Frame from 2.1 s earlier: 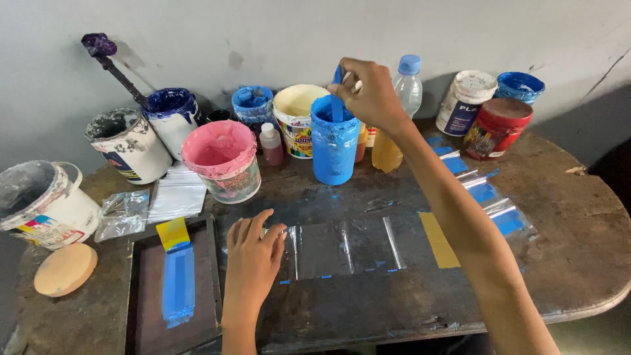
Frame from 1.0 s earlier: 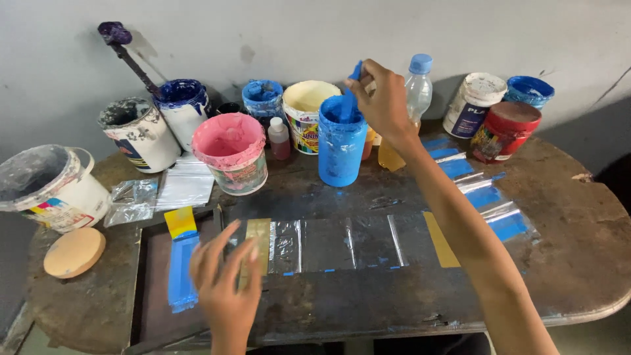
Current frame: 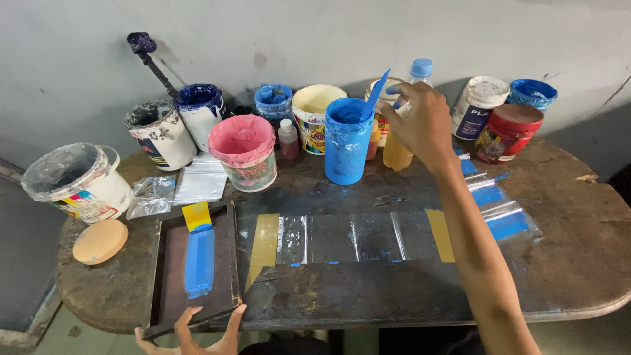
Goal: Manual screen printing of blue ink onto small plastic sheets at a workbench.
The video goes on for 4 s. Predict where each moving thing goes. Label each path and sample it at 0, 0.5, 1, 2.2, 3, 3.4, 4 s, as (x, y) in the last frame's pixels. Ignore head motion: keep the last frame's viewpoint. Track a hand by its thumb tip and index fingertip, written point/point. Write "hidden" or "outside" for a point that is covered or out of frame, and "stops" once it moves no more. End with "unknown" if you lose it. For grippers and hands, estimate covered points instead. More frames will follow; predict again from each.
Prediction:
wooden screen printing frame: (196, 267) (216, 265) (286, 249) (292, 247) (287, 242) (261, 234) (295, 247)
left hand: (240, 304)/(198, 313) (265, 313)/(221, 320) (330, 306)/(288, 302) (339, 294)/(298, 293) (327, 295)/(290, 292) (290, 295)/(264, 292) (318, 297)/(299, 295)
right hand: (380, 105)/(389, 93) (390, 108)/(388, 98) (311, 179)/(314, 166) (311, 193)/(308, 189) (309, 187)/(306, 181) (301, 179)/(298, 167) (315, 193)/(318, 191)

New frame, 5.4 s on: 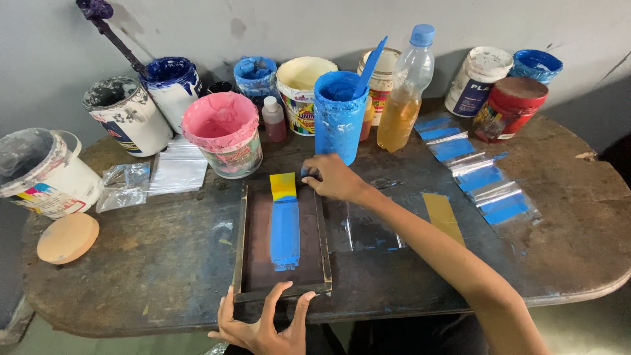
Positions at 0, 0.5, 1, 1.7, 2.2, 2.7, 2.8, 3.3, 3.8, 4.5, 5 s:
blue ink stirring stick: (365, 76) (365, 76) (365, 76) (363, 80) (366, 79) (396, 58) (405, 54) (419, 58) (351, 143) (309, 162) (299, 163)
left hand: (310, 290)/(288, 287) (299, 304)/(263, 279) (270, 185)/(272, 180) (276, 167)/(280, 171) (273, 174)/(276, 174) (276, 173)/(278, 174) (275, 171)/(277, 172) (273, 169)/(274, 169) stops
right hand: (303, 180)/(305, 177) (304, 180)/(305, 174) (317, 131)/(306, 119) (374, 68)/(374, 62) (384, 59)/(385, 61) (441, 27)/(442, 33) (457, 24)/(459, 29) (502, 33)/(503, 47) (402, 114)/(404, 112) (328, 140)/(328, 132) (315, 143)/(313, 136)

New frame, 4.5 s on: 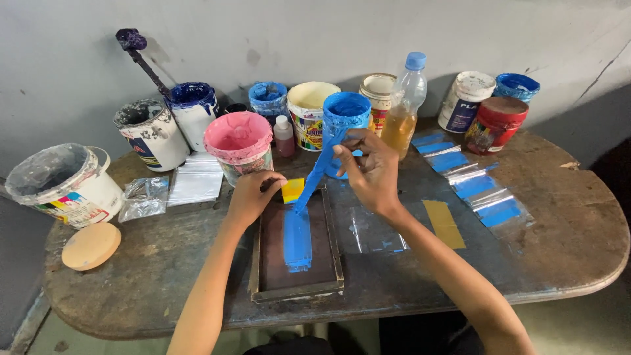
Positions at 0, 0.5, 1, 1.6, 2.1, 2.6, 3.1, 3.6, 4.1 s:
blue ink stirring stick: (320, 168) (312, 169) (312, 169) (308, 175) (310, 174) (337, 155) (375, 120) (434, 64) (360, 97)
right hand: (340, 145)/(339, 138) (328, 147)/(327, 142) (331, 148)/(331, 141) (322, 159)/(320, 153) (325, 159)/(324, 154) (370, 124)/(369, 122) (435, 95)/(438, 98) (495, 45)/(497, 49) (370, 82)/(372, 78)

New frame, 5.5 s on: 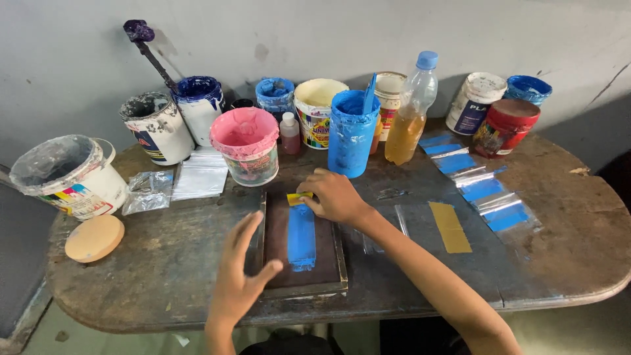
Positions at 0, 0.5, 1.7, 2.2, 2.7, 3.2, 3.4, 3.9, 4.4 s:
yellow squeegee card: (299, 199) (297, 203) (294, 212) (294, 214) (293, 224) (293, 244) (293, 248) (292, 261) (293, 263)
left hand: (281, 260)/(262, 213) (313, 301)/(264, 229) (313, 293)/(258, 225) stops
right hand: (304, 199)/(300, 193) (304, 206)/(300, 201) (304, 212)/(307, 215) (307, 215)/(311, 221) (313, 224)/(313, 231) (310, 243)/(306, 246) (319, 249)/(312, 252) (316, 266)/(314, 268) (315, 272)/(312, 268)

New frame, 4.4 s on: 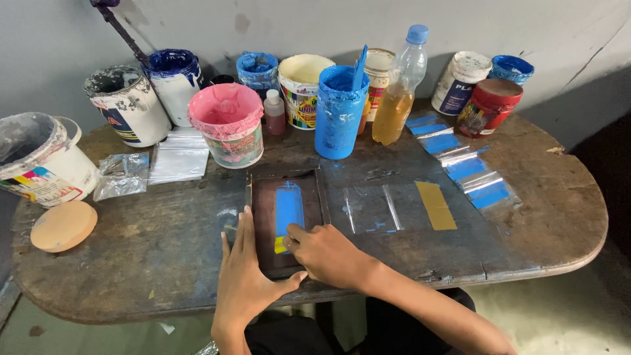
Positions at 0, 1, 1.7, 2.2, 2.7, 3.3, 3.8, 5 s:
yellow squeegee card: (282, 245) (288, 200) (287, 170) (287, 170) (283, 171) (285, 166) stops
left hand: (308, 273)/(248, 209) (305, 272)/(246, 209) (306, 271)/(246, 208) (307, 271)/(247, 208) (306, 271)/(248, 208) (304, 275)/(267, 253) (294, 274)/(259, 269) (284, 274)/(250, 274)
right hand: (305, 253)/(302, 249) (289, 194)/(287, 192) (290, 161)/(286, 159) (289, 161)/(282, 156) (287, 163)/(278, 149) (328, 182)/(318, 167) (344, 227)/(340, 195) (345, 230)/(337, 196)

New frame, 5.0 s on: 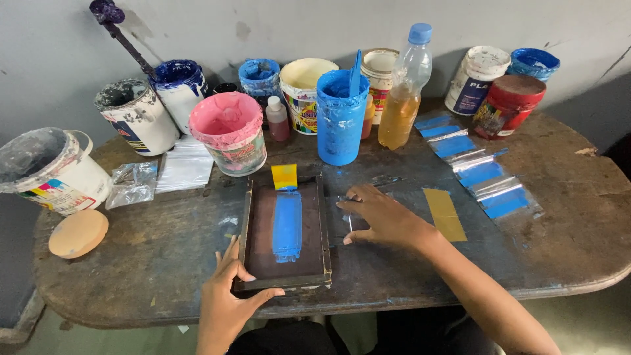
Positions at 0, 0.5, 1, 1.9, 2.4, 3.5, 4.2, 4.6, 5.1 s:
wooden screen printing frame: (286, 231) (284, 229) (283, 229) (282, 228) (280, 227) (216, 237) (264, 238) (327, 230) (331, 230)
left hand: (279, 288)/(245, 287) (276, 287)/(244, 288) (274, 287)/(241, 288) (272, 286)/(240, 288) (270, 287)/(238, 287) (207, 299)/(170, 320) (265, 316)/(224, 328) (331, 294)/(297, 300) (336, 288)/(300, 291)
right hand: (346, 242)/(339, 205) (346, 241)/(335, 207) (347, 241)/(335, 208) (346, 242)/(335, 208) (346, 242)/(334, 208) (344, 242)/(333, 207) (353, 189)/(347, 178) (358, 170)/(356, 147) (354, 188)/(352, 160)

